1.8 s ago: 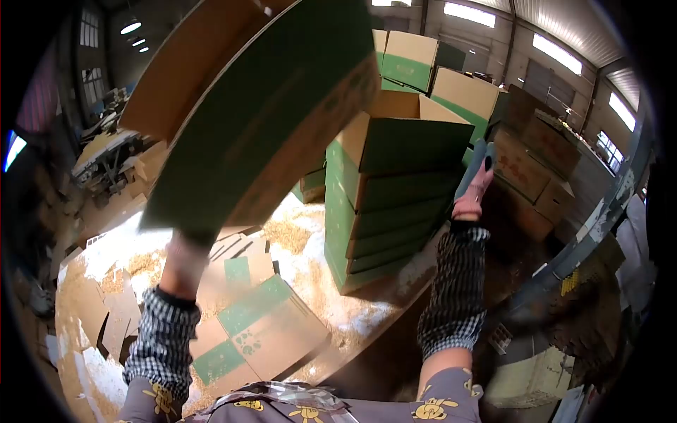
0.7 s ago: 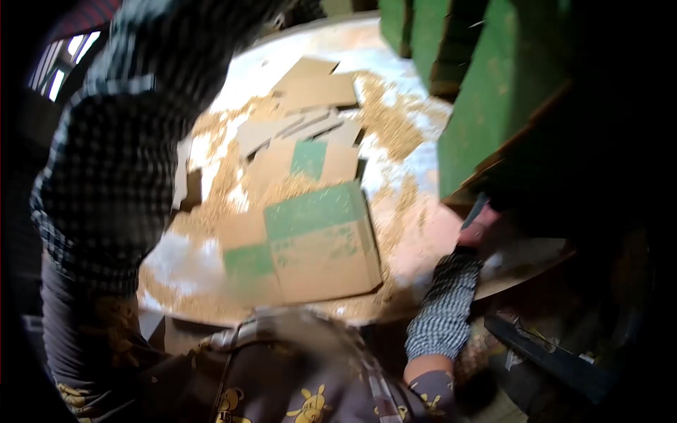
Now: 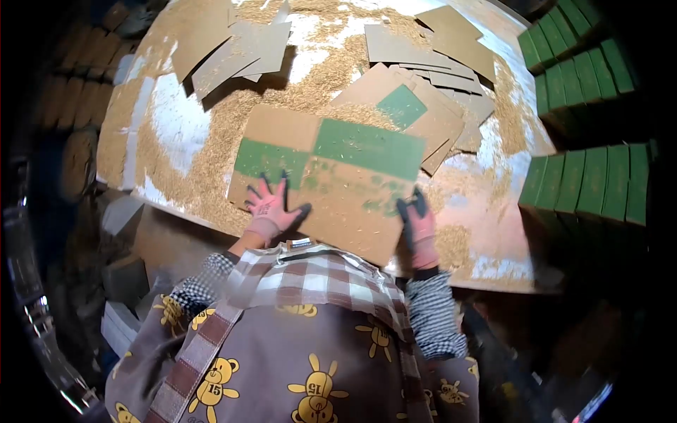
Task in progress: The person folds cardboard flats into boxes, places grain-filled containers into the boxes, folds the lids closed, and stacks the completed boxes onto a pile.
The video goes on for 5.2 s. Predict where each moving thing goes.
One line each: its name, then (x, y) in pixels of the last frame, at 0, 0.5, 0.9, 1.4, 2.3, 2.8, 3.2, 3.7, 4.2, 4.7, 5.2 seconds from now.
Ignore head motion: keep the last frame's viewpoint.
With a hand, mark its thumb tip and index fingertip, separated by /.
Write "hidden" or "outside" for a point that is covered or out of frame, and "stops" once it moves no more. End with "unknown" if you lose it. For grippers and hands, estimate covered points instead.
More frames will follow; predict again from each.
green and brown cardboard box: (326, 185) (286, 172) (311, 191) (314, 177) (305, 150) (302, 138) (309, 144) (313, 161) (335, 183) (299, 148) (315, 168)
grain-filled white foam tray: hidden hidden hidden hidden (106, 161) (148, 165) (171, 165) (138, 160) (280, 135) (302, 153) (311, 170)
gray cardboard divider sheet: hidden hidden hidden hidden hidden hidden hidden (470, 113) (470, 113) (464, 114) (489, 50)
left hand: (302, 212)/(280, 179) (204, 164)/(216, 149) (241, 173)/(265, 162) (222, 156)/(228, 139) (131, 166)/(118, 168) (178, 154)/(172, 141) (175, 149)/(165, 135) (112, 181)/(119, 163) (210, 134)/(216, 115) (235, 158)/(229, 136) (244, 164)/(239, 147)
right hand: (400, 202)/(405, 186) (376, 161)/(430, 138) (276, 147)/(304, 95) (277, 212)/(291, 166) (325, 167)/(338, 134) (310, 154)/(319, 124) (331, 165)/(329, 131) (364, 169)/(357, 132) (364, 193)/(390, 152) (445, 121)/(449, 123) (480, 103)/(491, 83)

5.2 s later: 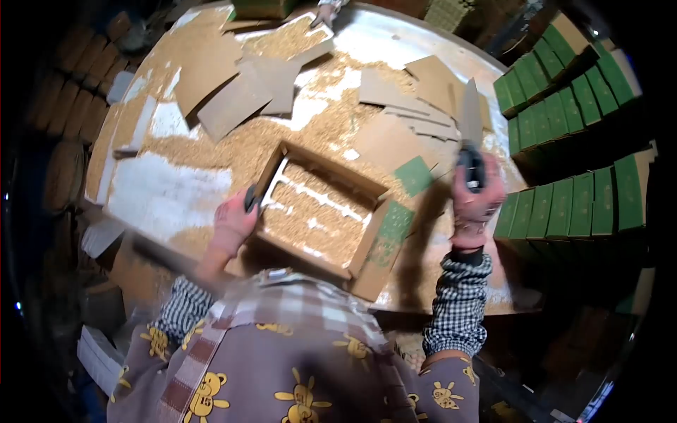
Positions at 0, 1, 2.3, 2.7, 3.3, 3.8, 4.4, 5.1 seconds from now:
green and brown cardboard box: (319, 214) (313, 218) hidden hidden hidden (642, 149) stops
green and brown cardboard box: (383, 249) (383, 249) (383, 249) (383, 249) (383, 249) (371, 228) (304, 240) (312, 215)
gray cardboard divider sheet: (471, 118) (312, 220) hidden hidden hidden hidden hidden hidden
stack of green boxes: (561, 209) (561, 209) (578, 244) (576, 223) (563, 174) stops
left hand: (256, 206)/(250, 189) (264, 173)/(265, 152) unknown
right hand: (460, 165)/(470, 150) (395, 242)/(402, 214) (596, 285)/(597, 286) (516, 246)/(524, 245) (517, 226)/(514, 221) (423, 260)/(430, 241) (393, 196)/(414, 174) (326, 276)/(350, 222)

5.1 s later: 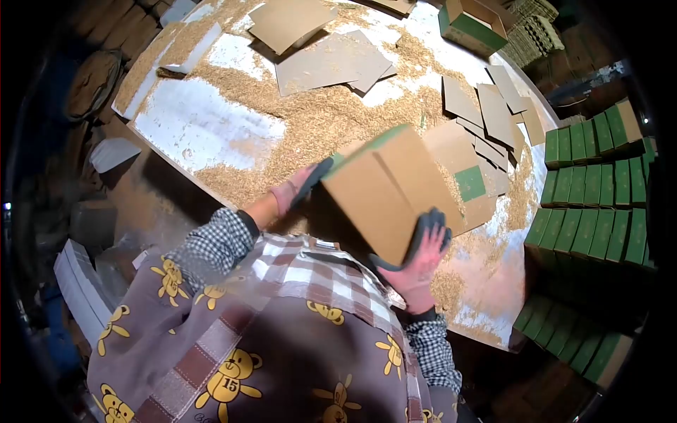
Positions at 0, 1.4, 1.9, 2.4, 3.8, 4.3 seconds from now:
green and brown cardboard box: (386, 196) (334, 123) (335, 121) (376, 157) (398, 218) (389, 196)
grain-filled white foam tray: (189, 48) (247, 67) (282, 73) (282, 73) (387, 176) (388, 199)
grain-filled white foam tray: (134, 91) (134, 91) (145, 91) (221, 140) (302, 73) (302, 73)
grain-filled white foam tray: (161, 48) (161, 48) (179, 44) (246, 44) stops
left hand: (321, 164)/(328, 154) (220, 44)/(223, 38) (176, 67)/(170, 60) (207, 111)/(204, 106) (365, 167)/(356, 139) (345, 188)/(343, 175)
right hand: (377, 259)/(421, 214) (356, 123)/(367, 100) (358, 121)/(366, 98) (430, 196)/(437, 168) (429, 232)/(461, 198) (494, 128)/(519, 130)

